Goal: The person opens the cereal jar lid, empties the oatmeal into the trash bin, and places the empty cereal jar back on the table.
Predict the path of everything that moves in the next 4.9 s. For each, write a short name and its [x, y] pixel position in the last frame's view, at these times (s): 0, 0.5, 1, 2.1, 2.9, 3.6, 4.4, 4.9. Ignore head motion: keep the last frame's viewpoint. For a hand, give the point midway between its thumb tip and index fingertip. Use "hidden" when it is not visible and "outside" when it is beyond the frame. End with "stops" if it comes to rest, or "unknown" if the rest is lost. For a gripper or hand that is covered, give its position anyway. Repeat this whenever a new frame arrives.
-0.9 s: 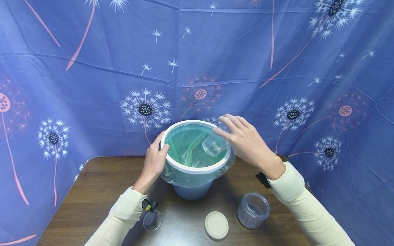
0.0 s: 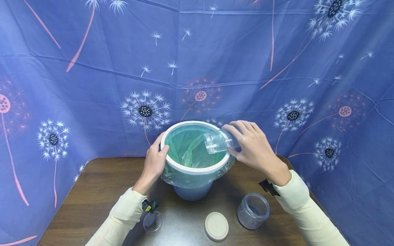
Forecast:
tall clear plastic jar: [222, 141] [231, 142] [242, 147] [242, 162] [226, 137] [218, 136] [213, 136] [212, 136]
right hand: [230, 138] [236, 144] [241, 150] [239, 163] [231, 137] [225, 132] [222, 128] [221, 127]

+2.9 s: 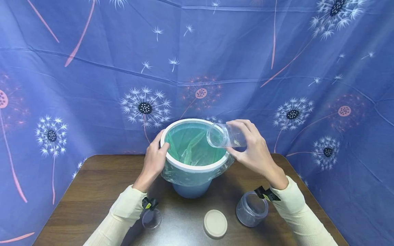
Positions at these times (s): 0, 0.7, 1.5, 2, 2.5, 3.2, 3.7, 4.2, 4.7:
tall clear plastic jar: [227, 135] [218, 134] [214, 134] [213, 135] [213, 134] [216, 137] [216, 137] [216, 139] [223, 141]
right hand: [232, 136] [226, 131] [223, 126] [221, 126] [221, 126] [224, 133] [224, 136] [223, 140] [229, 143]

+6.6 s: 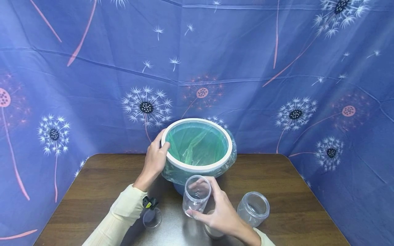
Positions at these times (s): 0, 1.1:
tall clear plastic jar: [196, 196] [182, 215]
right hand: [195, 200] [181, 217]

